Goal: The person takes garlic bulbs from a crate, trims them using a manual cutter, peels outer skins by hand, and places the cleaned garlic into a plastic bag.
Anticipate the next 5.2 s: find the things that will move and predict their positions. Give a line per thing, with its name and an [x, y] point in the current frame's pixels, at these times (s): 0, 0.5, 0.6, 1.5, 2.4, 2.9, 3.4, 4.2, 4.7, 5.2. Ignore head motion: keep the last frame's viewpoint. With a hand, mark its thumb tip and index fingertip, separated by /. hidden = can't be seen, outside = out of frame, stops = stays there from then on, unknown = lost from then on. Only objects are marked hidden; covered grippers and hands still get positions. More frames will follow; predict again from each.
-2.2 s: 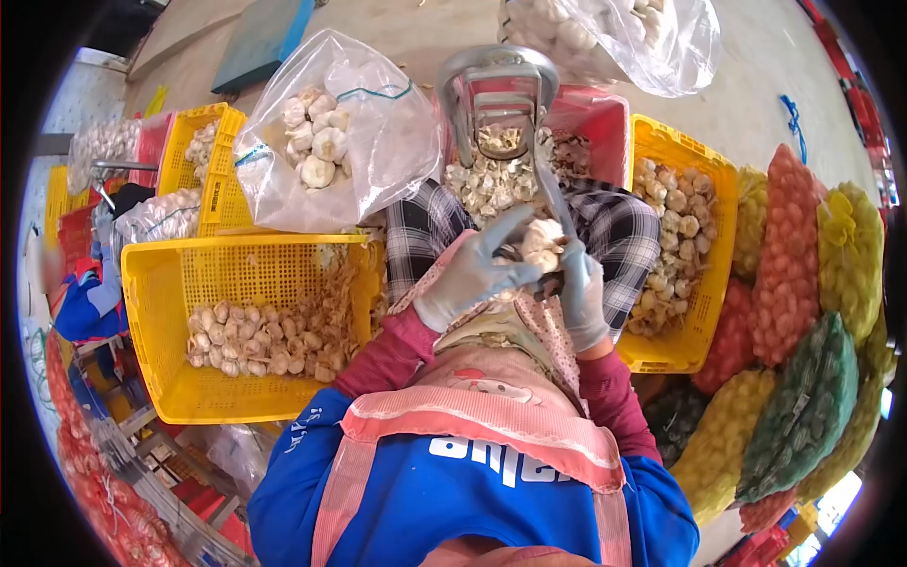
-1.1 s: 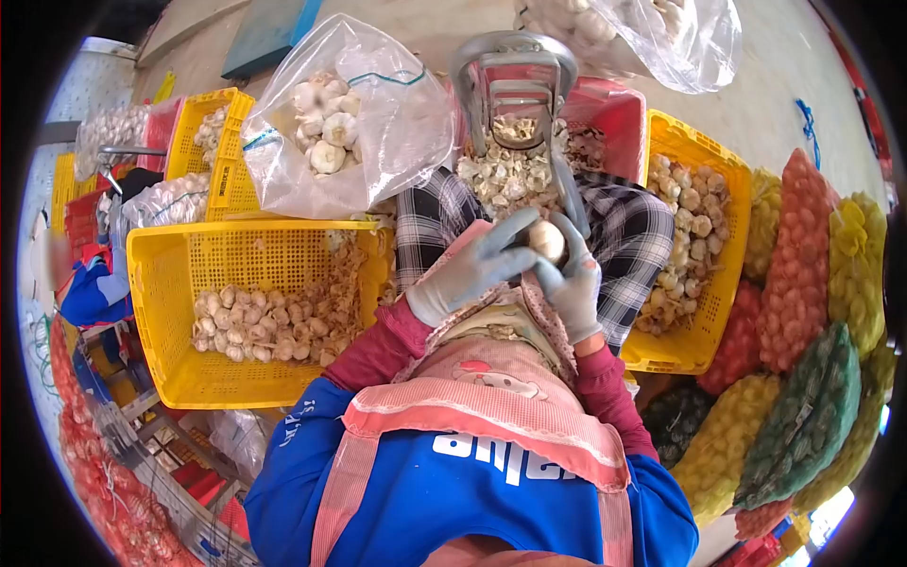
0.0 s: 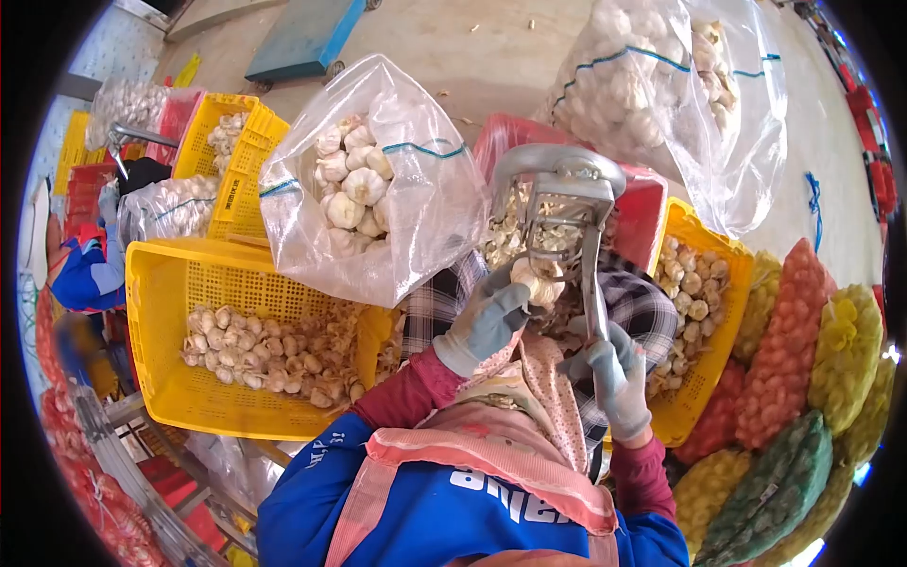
garlic bulb: [537, 281] [535, 313] [555, 344] [528, 344] [520, 309] [539, 288] [566, 359] hidden hidden hidden
left hand: [523, 286]/[544, 258] [524, 309]/[544, 289] [549, 341]/[557, 321] [522, 332]/[529, 323] [510, 314]/[530, 306] [520, 280]/[546, 271] [517, 301]/[517, 284] [304, 329]/[303, 320] [345, 333]/[329, 322] [346, 319]/[338, 310]
right hand: [593, 338]/[579, 332] [577, 354]/[610, 323] [552, 375]/[581, 334] [573, 353]/[581, 326] [585, 326]/[586, 309] [574, 307]/[598, 277] [559, 364]/[573, 318] [496, 304]/[496, 261] [440, 314]/[446, 296] [448, 330]/[443, 305]

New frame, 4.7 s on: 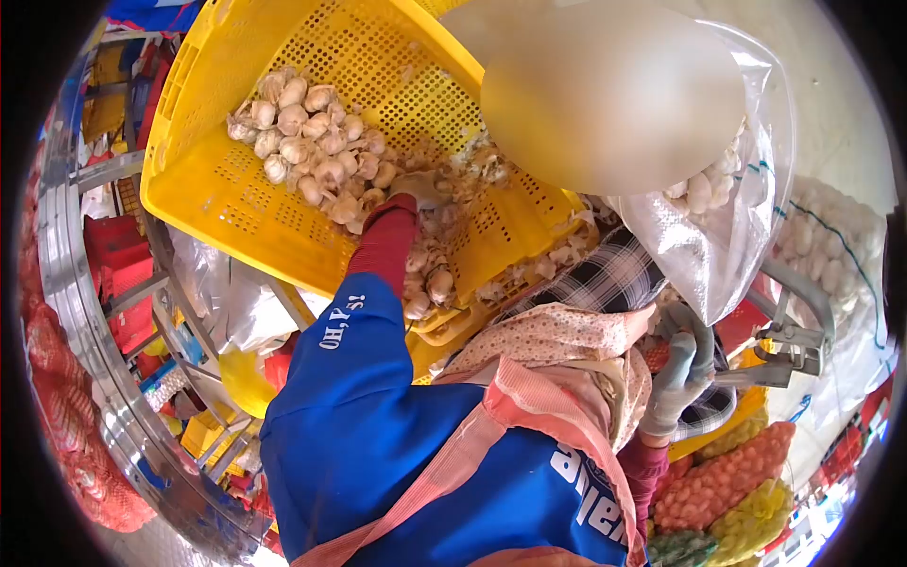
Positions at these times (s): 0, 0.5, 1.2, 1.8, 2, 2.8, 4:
metal lever garlic cutter: [787, 337] [787, 337] [787, 337] [787, 337] [787, 337] [798, 351] [778, 314]
garlic bulb: hidden hidden [458, 156] [695, 395] [682, 376] [732, 350] [707, 396]
garlic bulb: hidden hidden [445, 225] [630, 385] [646, 385] hidden hidden
left hand: [454, 202]/[434, 174] [468, 189]/[457, 170] [432, 168]/[466, 159] [655, 365]/[670, 361] [670, 385]/[688, 351] [725, 372]/[737, 335] [686, 391]/[697, 371]
right hand: [688, 334]/[682, 308] [659, 335]/[665, 306] [599, 327]/[613, 294] [678, 394]/[715, 397] [671, 382]/[709, 382] [720, 428]/[711, 414] [710, 404]/[704, 383]

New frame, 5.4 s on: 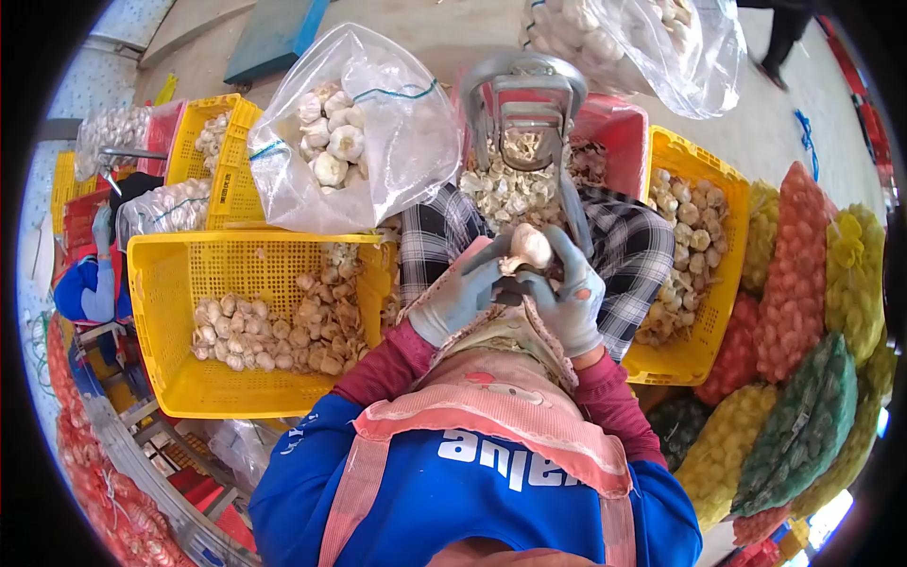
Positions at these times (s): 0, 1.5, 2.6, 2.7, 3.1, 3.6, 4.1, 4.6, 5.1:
metal lever garlic cutter: [533, 120] [535, 126] [534, 119] [534, 119] [534, 119] [534, 123] [532, 112] [550, 117] [561, 120]
garlic bulb: [530, 247] [522, 203] hidden hidden hidden hidden hidden hidden hidden
garlic bulb: hidden hidden [552, 270] [529, 273] [536, 285] [515, 235] [517, 205] [422, 140] hidden
left hand: [505, 258]/[524, 241] [520, 219]/[525, 184] [527, 258]/[540, 259] [543, 280]/[550, 271] [543, 297]/[546, 244] [515, 248]/[519, 216] [527, 217]/[517, 191] [404, 145]/[435, 151] [364, 292]/[363, 278]
right hand: [529, 271]/[551, 233] [575, 231]/[582, 196] [580, 258]/[538, 272] [567, 260]/[529, 271] [570, 254]/[542, 284] [581, 248]/[602, 216] [598, 260]/[589, 250] [570, 217]/[567, 207] [576, 217]/[569, 211]

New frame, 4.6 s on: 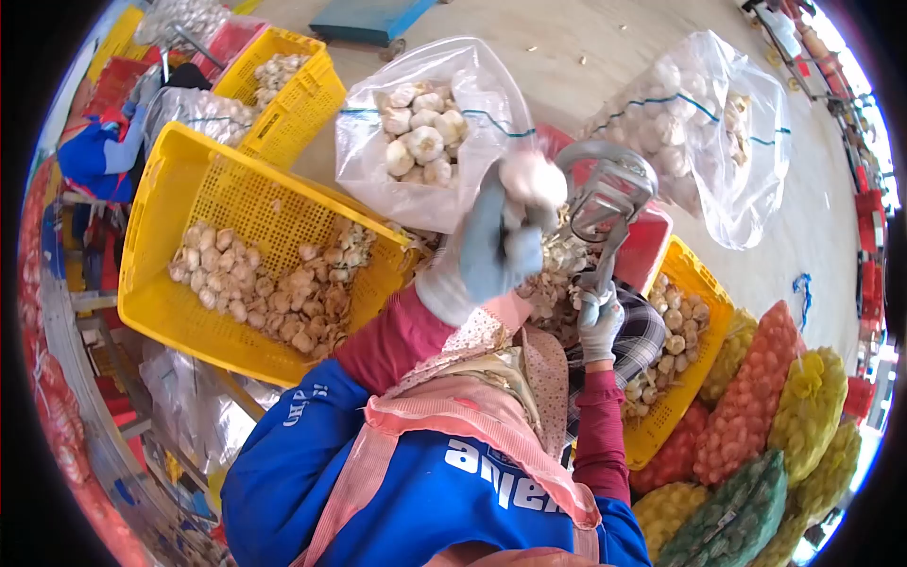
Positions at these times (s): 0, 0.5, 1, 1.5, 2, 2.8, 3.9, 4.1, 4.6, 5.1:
metal lever garlic cutter: [607, 201] [616, 207] [645, 223] [627, 214] [610, 203] [602, 204] [616, 194] [610, 200] stops
garlic bulb: hidden hidden hidden [360, 284] [543, 277] [553, 307] [572, 261] [573, 264] [543, 267] [584, 320]
left hand: [519, 179]/[537, 195] [381, 286]/[381, 272] [333, 261]/[335, 244] [340, 279]/[349, 263] [536, 279]/[533, 235] [549, 304]/[558, 286] [551, 252]/[585, 257] [549, 249]/[586, 255] [529, 265]/[554, 262] [536, 310]/[546, 285]
right hand: [589, 290]/[588, 280] [595, 290]/[589, 284] [608, 300]/[608, 291] [602, 295]/[597, 299] [620, 339]/[605, 334] [559, 315]/[559, 296] [612, 340]/[593, 330] [597, 333]/[589, 325] [589, 306]/[613, 285] [607, 328]/[581, 311]

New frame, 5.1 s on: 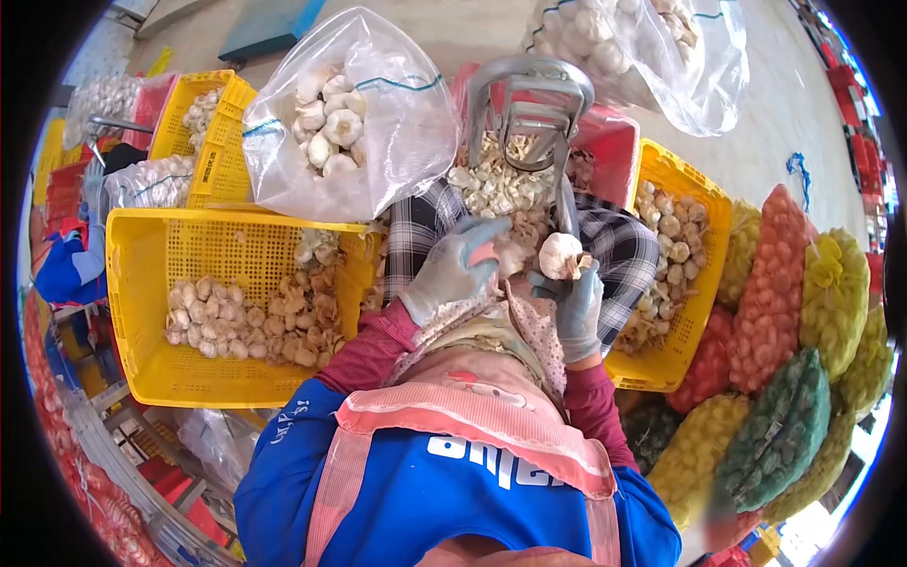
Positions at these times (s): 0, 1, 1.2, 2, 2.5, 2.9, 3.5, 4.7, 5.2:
garlic bulb: hidden hidden hidden hidden [314, 260] [429, 259] [507, 203] [523, 194] [519, 185]
left hand: [505, 260]/[509, 230] [234, 159]/[246, 136] [312, 85]/[317, 75] [268, 240]/[273, 233] [311, 255]/[311, 251] [418, 267]/[434, 235] [497, 192]/[517, 189] [523, 210]/[529, 180] [510, 198]/[522, 180]
right hand: [588, 259]/[557, 247] [481, 260]/[478, 224] [425, 179]/[394, 147] [386, 193]/[377, 154] [451, 254]/[464, 224] [573, 240]/[565, 233] [564, 230]/[578, 195] [595, 257]/[575, 243] [558, 223]/[571, 193]

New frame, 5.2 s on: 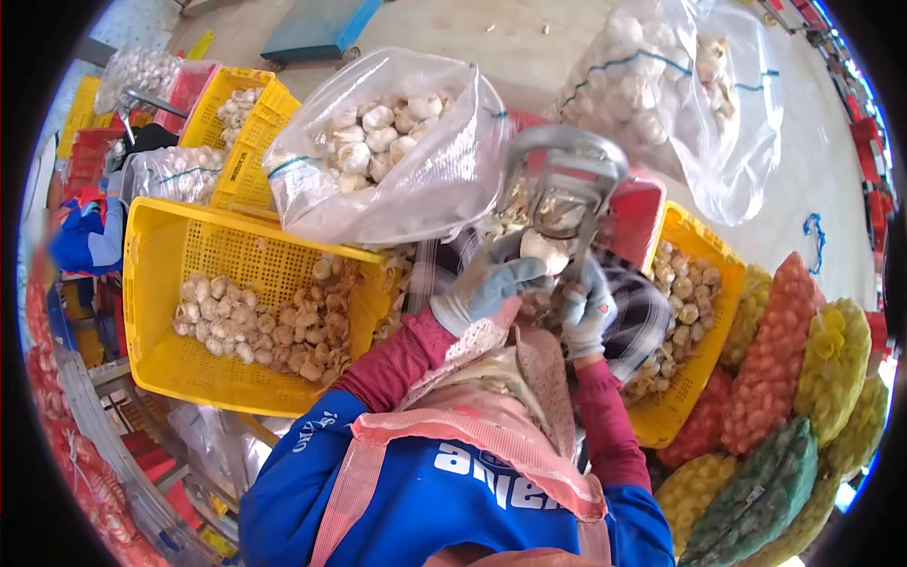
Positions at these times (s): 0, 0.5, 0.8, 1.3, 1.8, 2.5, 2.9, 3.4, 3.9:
clear plastic bag of garlic: [388, 147] [388, 147] [388, 147] [388, 147] [388, 147] [371, 146] [414, 157] [419, 175] [400, 175]
garlic bulb: [546, 249] [564, 330] [550, 333] [540, 329] hidden hidden hidden hidden hidden
left hand: [536, 264]/[549, 243] [539, 315]/[546, 314] [540, 331]/[554, 288] [517, 316]/[540, 300] [276, 262]/[281, 247] [334, 257]/[328, 246] [346, 264]/[335, 245] [359, 289]/[344, 279] [308, 308]/[319, 292]
right hand: [576, 285]/[593, 257] [595, 327]/[559, 316] [592, 318]/[547, 330] [559, 319]/[555, 312] [507, 272]/[489, 288] [350, 215]/[328, 176] [427, 249]/[425, 239] [494, 353]/[495, 323] [395, 177]/[397, 161]

